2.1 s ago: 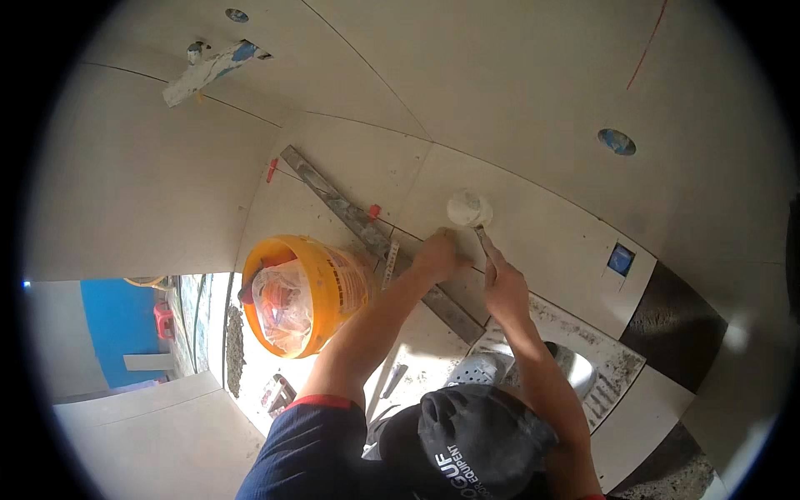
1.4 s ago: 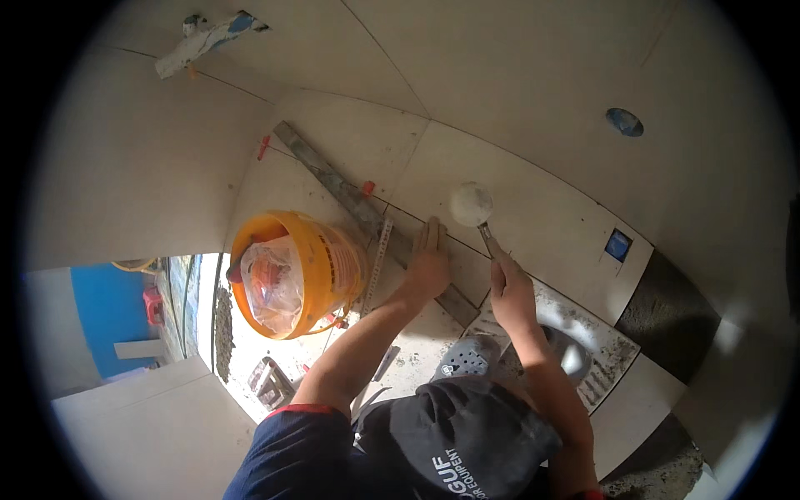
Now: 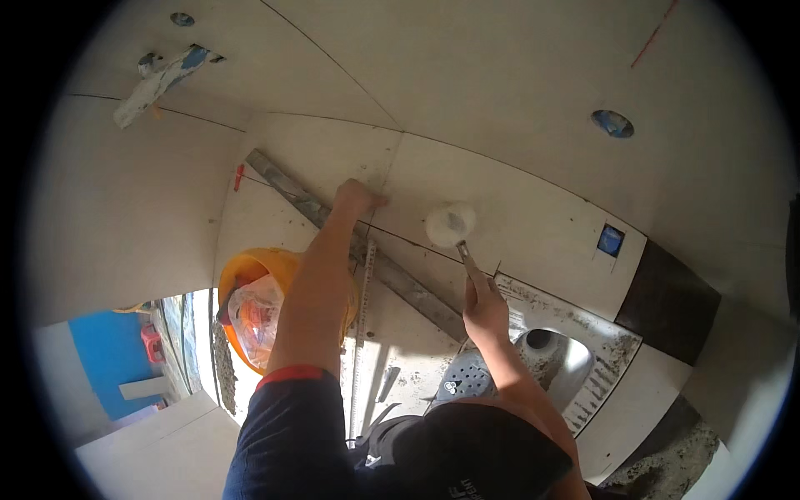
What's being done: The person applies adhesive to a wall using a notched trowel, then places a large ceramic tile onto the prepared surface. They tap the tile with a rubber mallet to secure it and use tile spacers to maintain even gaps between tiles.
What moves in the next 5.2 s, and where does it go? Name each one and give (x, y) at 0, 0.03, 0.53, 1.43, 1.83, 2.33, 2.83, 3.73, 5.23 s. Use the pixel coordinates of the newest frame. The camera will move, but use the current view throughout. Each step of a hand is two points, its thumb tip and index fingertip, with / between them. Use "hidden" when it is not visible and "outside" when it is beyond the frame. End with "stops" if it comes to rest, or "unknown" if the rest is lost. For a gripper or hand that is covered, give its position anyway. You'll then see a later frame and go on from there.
white rubber mallet: (460, 245) (458, 241) (481, 236) (537, 262) (511, 230) (463, 197) (434, 186) (428, 193) (461, 192)
left hand: (388, 204)/(358, 200) (387, 203)/(357, 200) (373, 200)/(353, 203) (395, 197)/(373, 192) (431, 221)/(382, 188) stops
right hand: (468, 282)/(469, 255) (466, 278)/(467, 251) (488, 281)/(494, 254) (538, 303)/(540, 280) (513, 274)/(519, 247) (477, 238)/(477, 213) (453, 229)/(449, 202) (449, 236)/(444, 208) (473, 238)/(473, 211)

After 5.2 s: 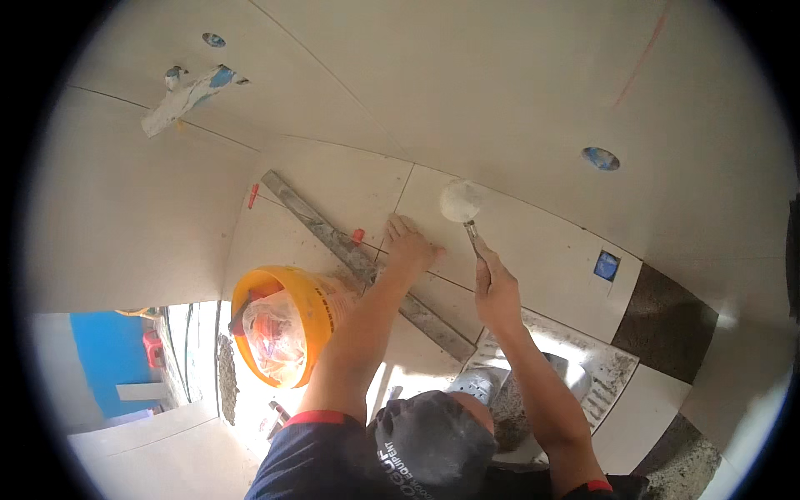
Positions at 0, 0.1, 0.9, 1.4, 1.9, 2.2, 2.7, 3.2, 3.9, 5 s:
white rubber mallet: (469, 222) (466, 227) (441, 216) (462, 227) (475, 231) (481, 246) (487, 225) (439, 238) (456, 226) (468, 255)
left hand: (441, 250)/(400, 215) (445, 251)/(403, 217) (446, 249)/(405, 217) (443, 256)/(405, 221) (399, 261)/(397, 247) (420, 260)/(416, 250) (469, 309)/(466, 282) (466, 311)/(466, 281) (475, 310)/(472, 281) (390, 236)/(368, 229)
right hand: (478, 265)/(479, 240) (474, 263)/(475, 239) (457, 248)/(452, 220) (476, 262)/(475, 239) (486, 271)/(487, 251) (492, 273)/(491, 259) (481, 269)/(488, 248) (462, 267)/(461, 251) (466, 268)/(468, 254) (480, 294)/(484, 272)

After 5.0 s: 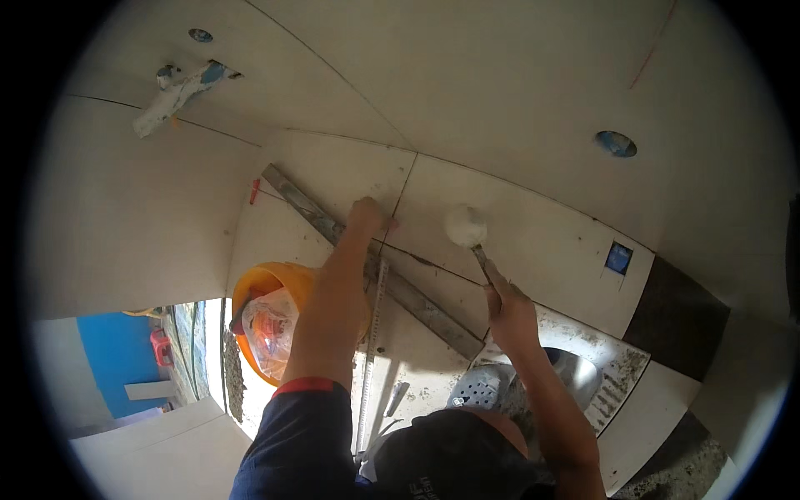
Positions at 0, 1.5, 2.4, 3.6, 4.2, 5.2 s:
white rubber mallet: (476, 246) (442, 219) (470, 218) (569, 273) (604, 298) (501, 240)
left hand: (396, 226)/(372, 219) (396, 229)/(377, 219) (444, 237)/(419, 173) (485, 242)/(480, 204) (553, 366)/(570, 347) (450, 237)/(434, 203)
right hand: (490, 288)/(493, 264) (459, 260)/(461, 239) (488, 265)/(488, 245) (559, 326)/(571, 305) (597, 350)/(598, 334) (509, 289)/(512, 268)

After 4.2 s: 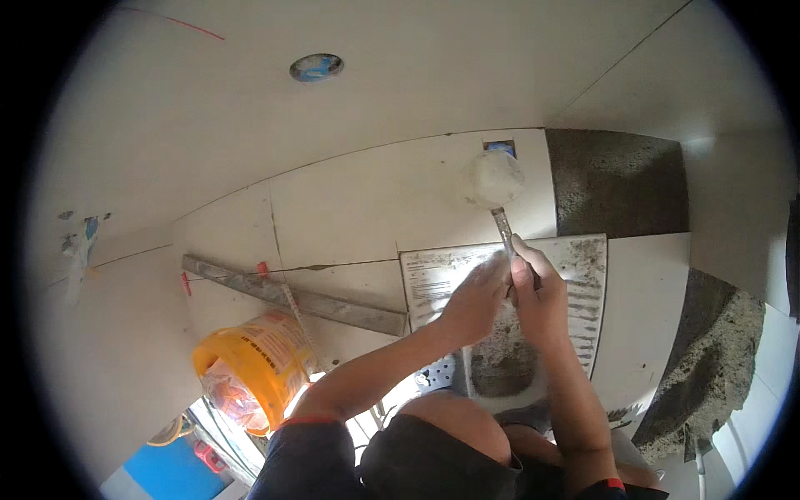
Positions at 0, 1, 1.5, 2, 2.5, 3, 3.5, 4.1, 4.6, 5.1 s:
white rubber mallet: (498, 209) (366, 211) (453, 218) (627, 214) (511, 228) (421, 227) (426, 224) (366, 208) (408, 186) (411, 200)
left hand: (498, 300)/(507, 272) (340, 232)/(314, 210) (435, 252)/(410, 210) (564, 302)/(559, 243) (488, 296)/(457, 249) (488, 299)/(481, 258) (342, 216)/(317, 203) (329, 229)/(280, 186) (360, 254)/(326, 191) (381, 261)/(361, 229)
right hand: (519, 267)/(516, 248) (399, 252)/(393, 231) (474, 264)/(470, 240) (637, 261)/(634, 240) (530, 287)/(528, 260) (443, 274)/(436, 246) (458, 262)/(452, 245) (402, 240)/(394, 222) (434, 219)/(435, 201) (494, 253)/(492, 228)

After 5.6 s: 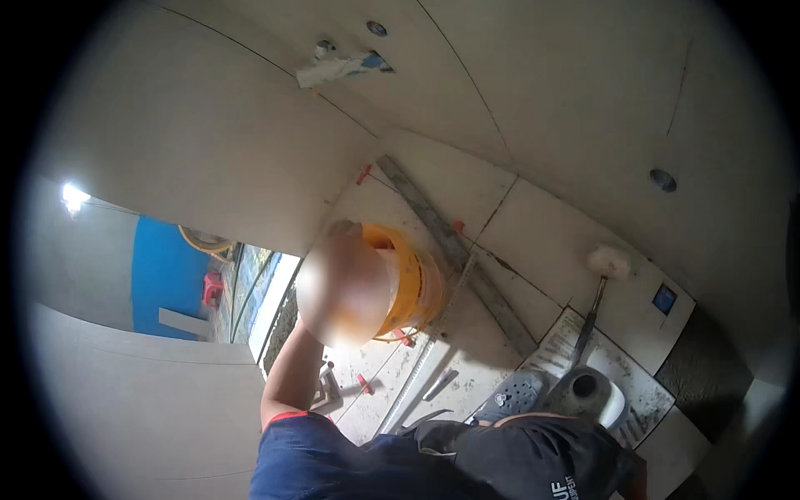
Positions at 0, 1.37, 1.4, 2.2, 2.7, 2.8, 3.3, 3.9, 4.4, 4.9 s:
red tile spacer wedge: hidden hidden hidden (537, 329) (553, 298) (570, 296) (558, 298) (563, 300) (556, 301) (554, 302)
red tile spacer wedge: hidden (356, 231) (355, 226) (508, 326) (518, 327) (515, 330) (516, 344) (524, 352) hidden hidden
left hand: (358, 233)/(353, 225) (346, 221)/(353, 220) (340, 216)/(348, 216) (500, 305)/(509, 312) (511, 308)/(519, 328) (511, 308)/(516, 336) (516, 318)/(516, 354) (528, 326)/(525, 353) (542, 292)/(529, 294) (533, 299)/(526, 293)
right hand: (612, 465)/(620, 449) (621, 464)/(623, 457) (621, 461)/(623, 455) (555, 327)/(544, 339) (562, 309)/(567, 305) (577, 301)/(583, 294) (564, 281)/(570, 279) (581, 304)/(574, 292) (571, 301)/(567, 294) (560, 306)/(567, 291)

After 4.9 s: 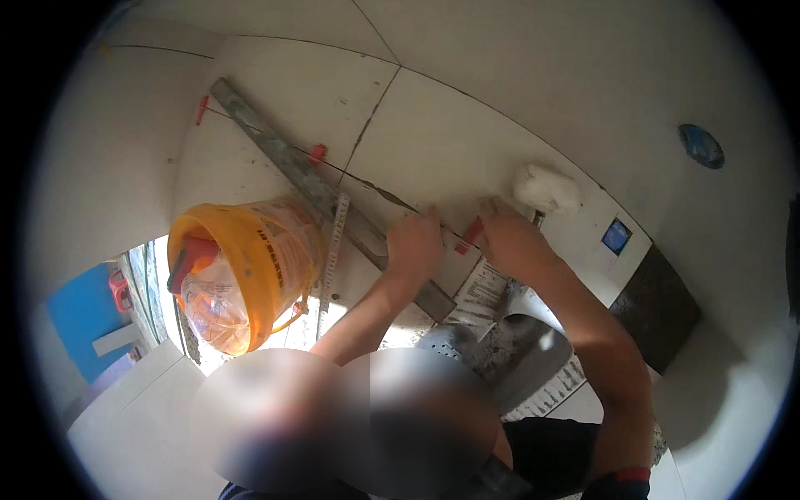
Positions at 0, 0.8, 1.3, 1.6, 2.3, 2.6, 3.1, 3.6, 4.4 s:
red tile spacer wedge: (469, 237) (462, 253) stops
red tile spacer wedge: hidden hidden (398, 293) (399, 280) (383, 177) (379, 179) (381, 182) hidden hidden
left hand: (439, 231)/(428, 224) (410, 238)/(421, 269) (364, 268)/(383, 285) (375, 277)/(387, 288) (400, 295)/(380, 269) (400, 293)/(380, 271) (400, 291)/(381, 269) (396, 288)/(386, 265) (390, 114)/(380, 103)
right hand: (478, 242)/(485, 221) (467, 246)/(481, 233) (413, 307)/(410, 295) (413, 268)/(413, 265) (389, 160)/(390, 159) (383, 160)/(389, 156) (378, 190)/(394, 168) (384, 185)/(398, 177) (435, 158)/(441, 151)

